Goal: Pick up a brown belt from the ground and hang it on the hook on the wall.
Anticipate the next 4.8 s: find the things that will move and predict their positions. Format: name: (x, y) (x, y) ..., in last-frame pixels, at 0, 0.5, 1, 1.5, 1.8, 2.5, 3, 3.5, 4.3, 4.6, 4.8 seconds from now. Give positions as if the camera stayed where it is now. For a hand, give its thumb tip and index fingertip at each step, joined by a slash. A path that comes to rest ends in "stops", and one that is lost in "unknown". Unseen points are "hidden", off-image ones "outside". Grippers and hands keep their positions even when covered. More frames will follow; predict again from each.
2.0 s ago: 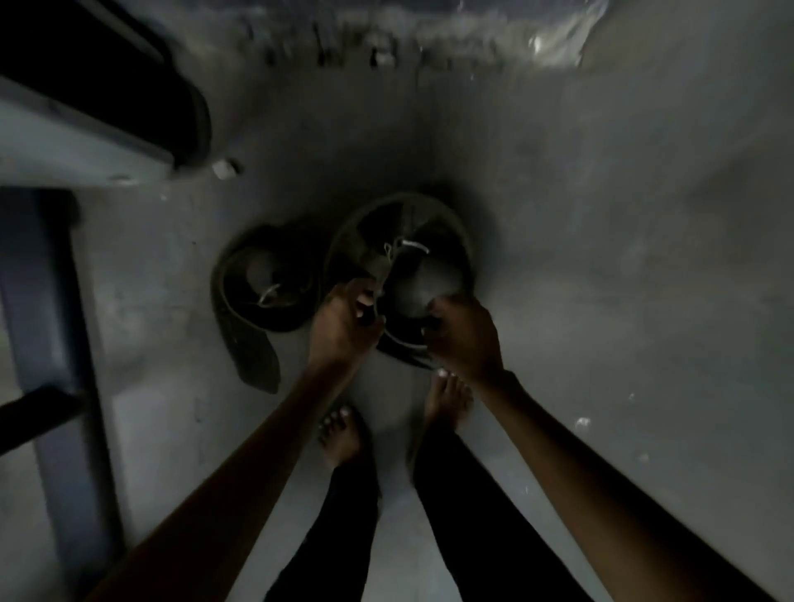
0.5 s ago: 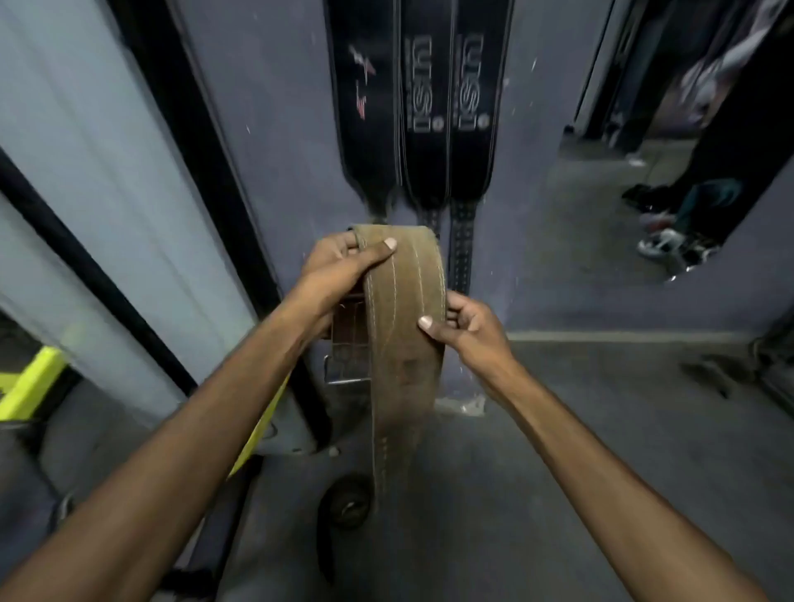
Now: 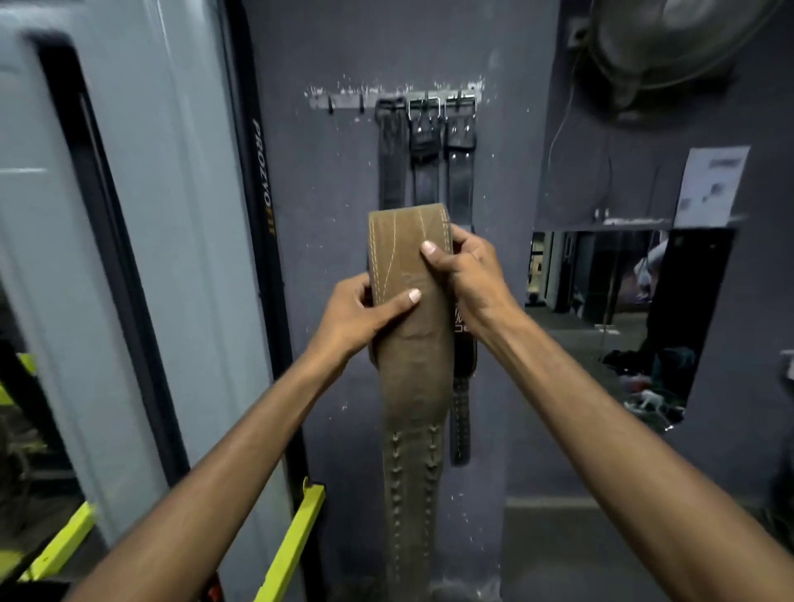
brown leather weightlifting belt: (413, 329) (425, 268) (443, 261) (427, 288) (416, 323) (435, 338) (380, 295) (353, 256) (372, 211) (367, 223) (366, 229)
left hand: (414, 294)/(406, 283) (416, 343)/(411, 324) (422, 117)/(429, 101) (412, 182)/(415, 152) (378, 160)/(404, 214) (402, 203)/(417, 222) (370, 215)/(371, 215) (333, 175)/(348, 183) (358, 108)/(347, 101) (356, 125)/(337, 109) (355, 138)/(347, 131)
right hand: (422, 252)/(415, 235) (439, 137)/(431, 116) (466, 269)/(455, 233) (480, 97)/(429, 169) (436, 194)/(420, 178) (439, 211)/(437, 208) (405, 185)/(398, 211) (380, 167)/(381, 162) (378, 112)/(370, 91) (374, 132)/(372, 102) (372, 143)/(374, 118)

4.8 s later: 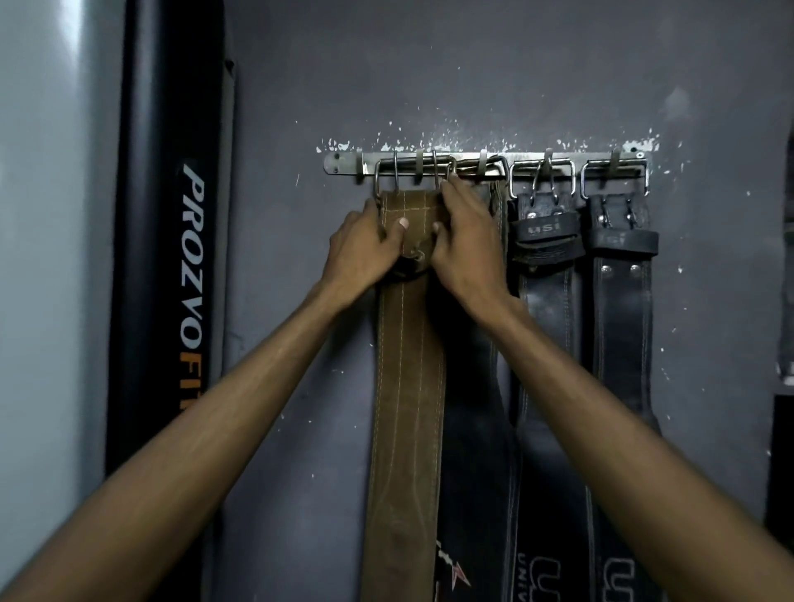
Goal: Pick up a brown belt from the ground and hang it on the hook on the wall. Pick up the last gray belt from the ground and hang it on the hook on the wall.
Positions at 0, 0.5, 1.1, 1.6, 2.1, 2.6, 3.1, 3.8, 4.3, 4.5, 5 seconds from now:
left hand: (402, 220)/(387, 209) (366, 484)/(354, 431) outside unknown
right hand: (438, 231)/(444, 185) (425, 460)/(422, 417) outside unknown

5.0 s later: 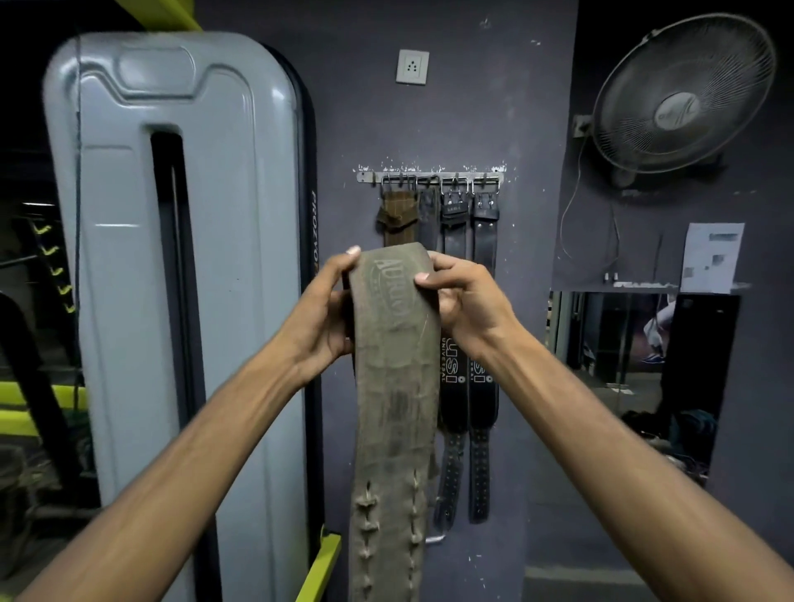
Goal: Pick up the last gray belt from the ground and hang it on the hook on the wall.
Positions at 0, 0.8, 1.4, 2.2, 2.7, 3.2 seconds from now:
gray leather weightlifting belt: (396, 385) (403, 391) (421, 404) (388, 342) (372, 289) (380, 285)
left hand: (364, 254)/(395, 278) (375, 251)/(404, 283) (408, 284)/(415, 311) (374, 267)/(372, 267) (362, 201)/(356, 190) (365, 198)/(357, 196)
right hand: (416, 285)/(399, 264) (411, 289)/(412, 280) (435, 286)/(428, 289) (400, 262)/(393, 265) (384, 201)/(386, 198) (384, 199)/(388, 191)

